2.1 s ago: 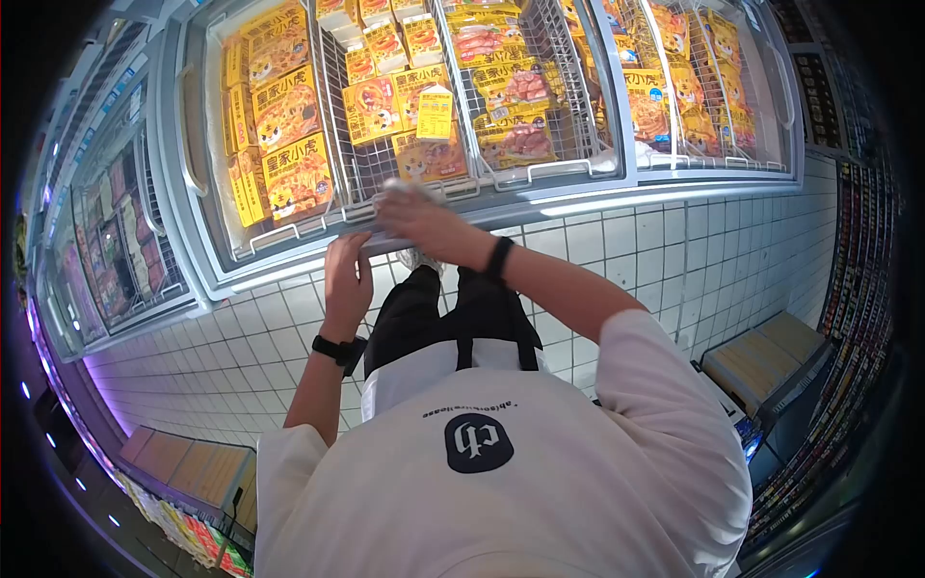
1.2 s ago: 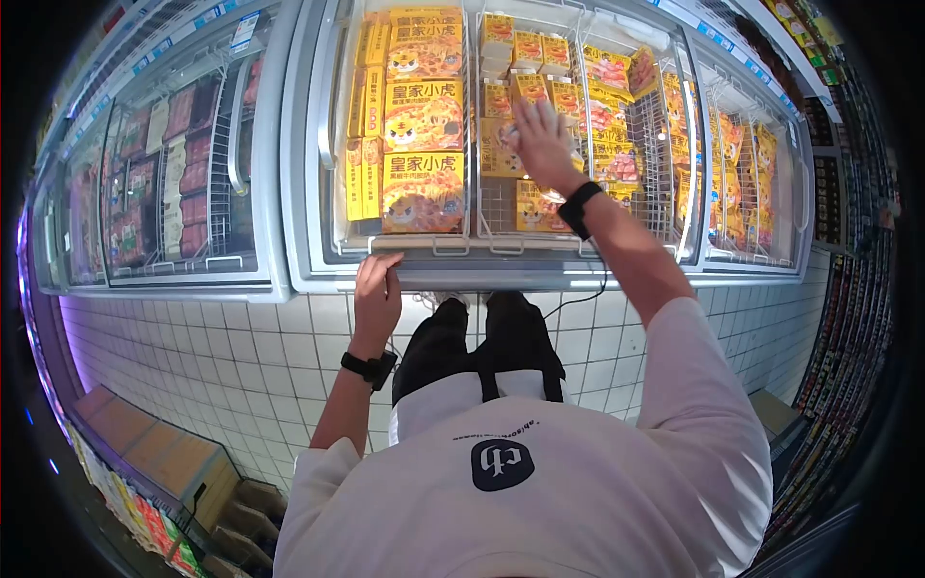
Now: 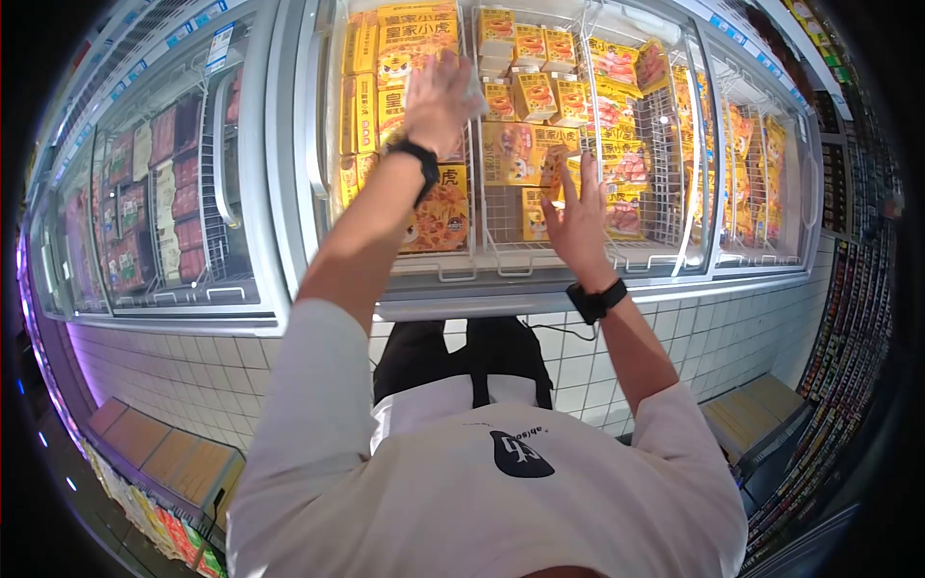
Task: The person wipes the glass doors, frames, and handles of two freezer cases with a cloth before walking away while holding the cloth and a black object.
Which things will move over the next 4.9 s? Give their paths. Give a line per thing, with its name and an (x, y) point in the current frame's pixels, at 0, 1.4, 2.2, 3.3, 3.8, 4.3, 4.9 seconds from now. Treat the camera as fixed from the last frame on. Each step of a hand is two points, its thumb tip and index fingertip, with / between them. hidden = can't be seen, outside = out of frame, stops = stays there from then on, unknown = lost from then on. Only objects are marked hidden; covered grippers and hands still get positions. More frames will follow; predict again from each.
white-grey cleaning cloth: (449, 90) (304, 314) (525, 285) (491, 164) (371, 227) (391, 212) (409, 221)
left hand: (475, 102)/(467, 60) (296, 335)/(301, 301) (328, 329)/(327, 313) (330, 335)/(335, 327) (344, 273)/(340, 247) (395, 239)/(374, 216) (376, 221)/(371, 210)
right hand: (545, 200)/(566, 161) (312, 324)/(297, 308) (529, 292)/(526, 277) (496, 182)/(489, 160) (386, 261)/(374, 228) (399, 250)/(396, 218) (460, 214)/(467, 179)

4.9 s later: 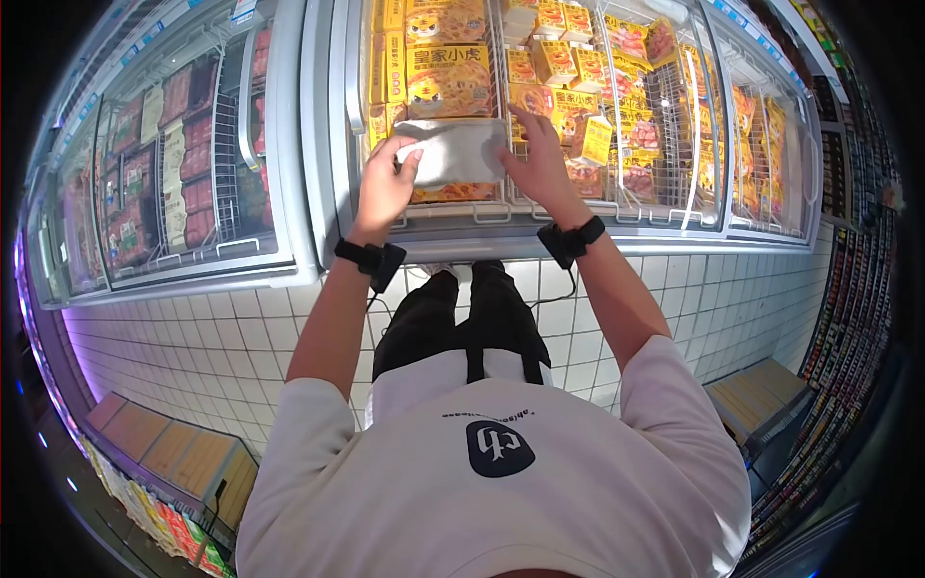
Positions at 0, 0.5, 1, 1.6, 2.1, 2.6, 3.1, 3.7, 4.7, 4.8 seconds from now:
white-grey cleaning cloth: (452, 152) (454, 155) (456, 156) (459, 153) (439, 151) (441, 167) (442, 167) (450, 158) (355, 185) (357, 185)
left hand: (419, 150)/(412, 141) (418, 129)/(412, 123) (424, 143)/(406, 127) (428, 139)/(412, 133) (420, 148)/(418, 157) (421, 176)/(399, 174) (415, 189)/(422, 174) (433, 190)/(437, 175) (351, 224)/(357, 209) (356, 223)/(363, 207)
right hand: (504, 146)/(511, 113) (497, 157)/(496, 137) (495, 149)/(503, 141) (497, 134)/(507, 130) (434, 186)/(428, 167) (465, 176)/(474, 163) (471, 186)/(463, 176) (480, 189)/(474, 174) (364, 212)/(357, 198) (370, 214)/(364, 202)

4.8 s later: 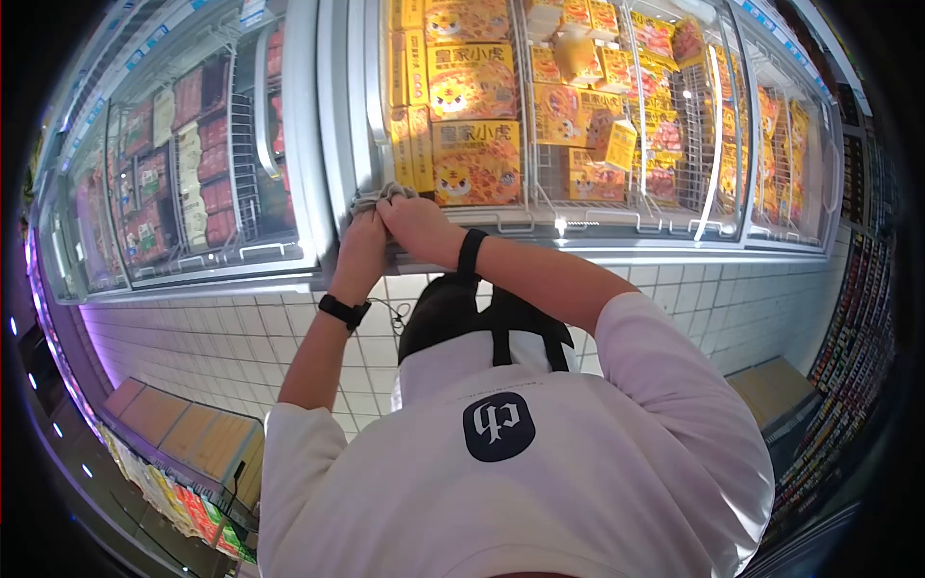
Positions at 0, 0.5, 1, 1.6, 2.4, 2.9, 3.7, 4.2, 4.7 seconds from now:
white-grey cleaning cloth: (382, 197) (518, 198) (401, 176) (411, 218) (521, 98) (487, 26) (416, 60) (441, 116) (475, 13)
left hand: (381, 234)/(389, 219) (510, 228)/(516, 224) (410, 214)/(413, 199) (374, 207)/(376, 197) (449, 194)/(452, 165) (416, 163)/(427, 144) (427, 97)/(412, 68) (480, 130)/(463, 90) (508, 14)/outside
right hand: (396, 226)/(389, 214) (524, 225)/(522, 209) (418, 201)/(416, 188) (420, 254)/(398, 249) (528, 129)/(521, 92) (492, 50)/(485, 15) (422, 99)/(409, 65) (541, 137)/(530, 119) (603, 159)/(601, 146)

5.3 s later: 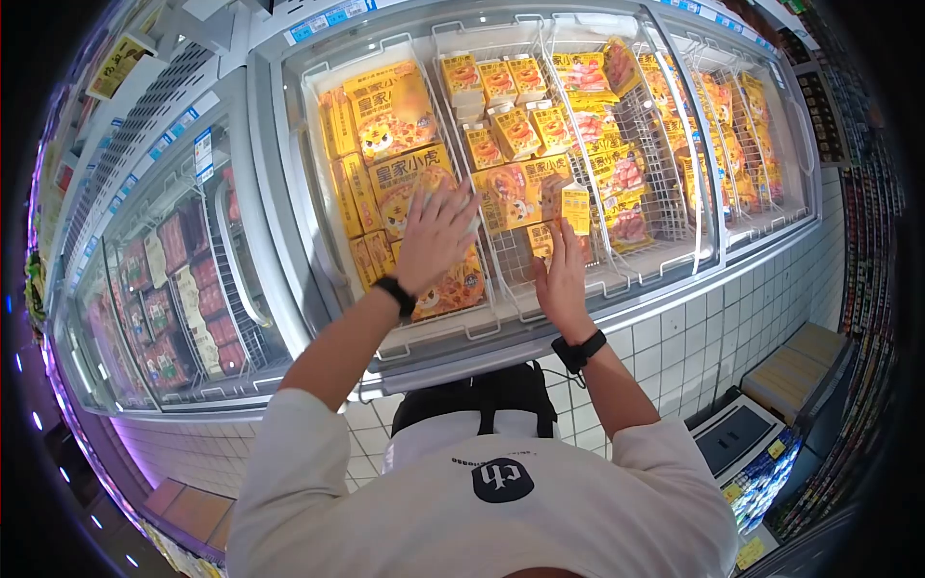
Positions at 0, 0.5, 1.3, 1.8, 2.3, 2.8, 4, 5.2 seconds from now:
white-grey cleaning cloth: (445, 211) (424, 101) (408, 63) (396, 57) (411, 93) (408, 88) (425, 133) (424, 21)
left hand: (473, 234)/(479, 195) (449, 109)/(441, 74) (437, 67)/(426, 39) (436, 48)/(402, 26) (402, 99)/(381, 81) (405, 103)/(387, 101) (460, 149)/(444, 112) (438, 33)/(447, 10)
right hand: (541, 262)/(551, 229) (540, 259)/(553, 216) (536, 258)/(551, 214) (538, 259)/(550, 212) (539, 221)/(543, 195) (430, 97)/(436, 92) (473, 138)/(480, 114) unknown

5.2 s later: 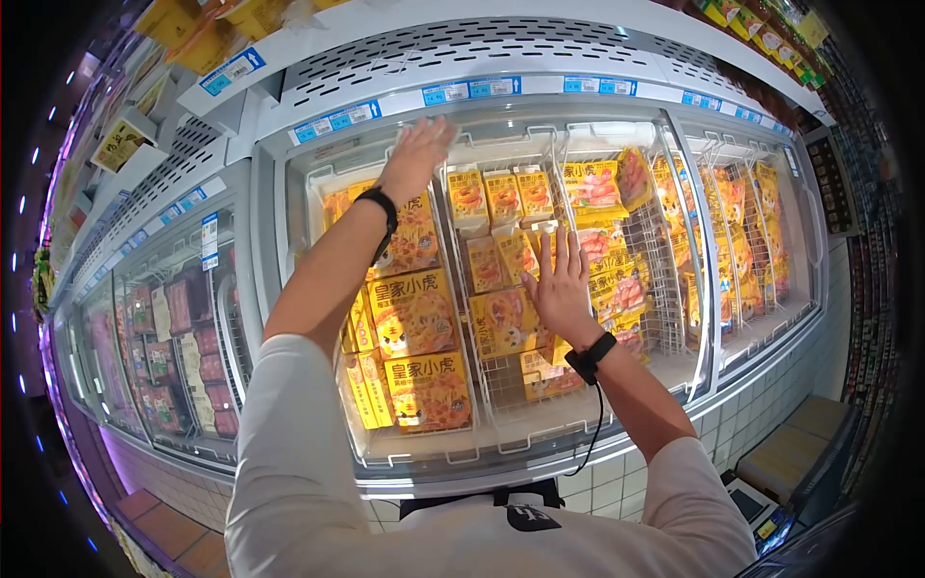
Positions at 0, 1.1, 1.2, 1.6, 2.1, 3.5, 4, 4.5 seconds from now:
white-grey cleaning cloth: (428, 140) (230, 364) (202, 395) (144, 545) hidden hidden hidden (323, 165)
left hand: (442, 156)/(453, 128) (237, 381)/(225, 351) (207, 412)/(197, 381) (141, 560)/(132, 540) unknown

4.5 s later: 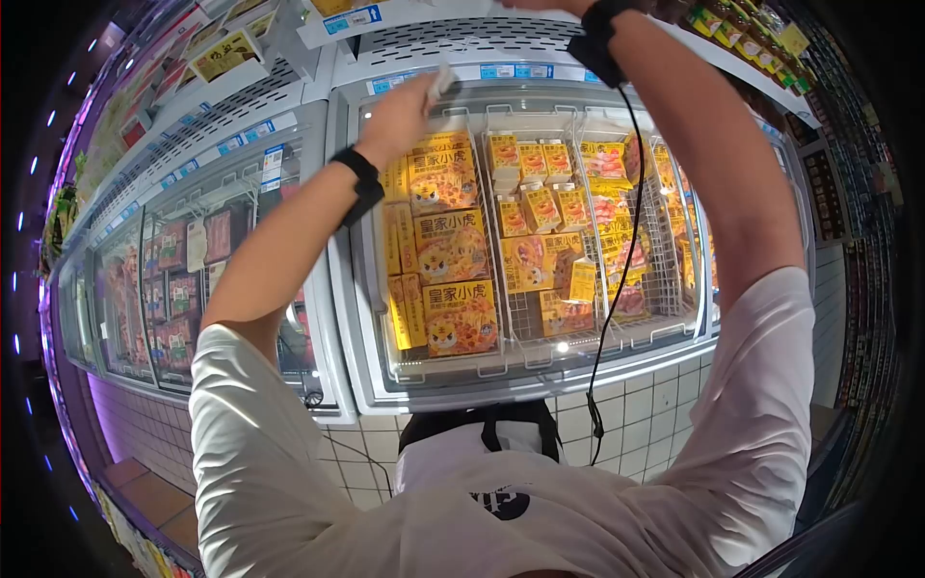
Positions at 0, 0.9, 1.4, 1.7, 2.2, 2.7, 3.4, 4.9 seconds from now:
white-grey cleaning cloth: (441, 84) (389, 112) (368, 143) (355, 106) (381, 102) (360, 134) (380, 96) (442, 102)
left hand: (429, 99)/(438, 76) (376, 130)/(383, 104) (382, 188)/(372, 155) (376, 188)/(377, 158) stops
right hand: outside/(493, 4) (451, 112)/(452, 111) (378, 153)/(372, 145) (363, 110)/(356, 105) (385, 106)/(381, 103) (360, 139)/(357, 137) (379, 107)/(377, 106) (437, 113)/(440, 110)

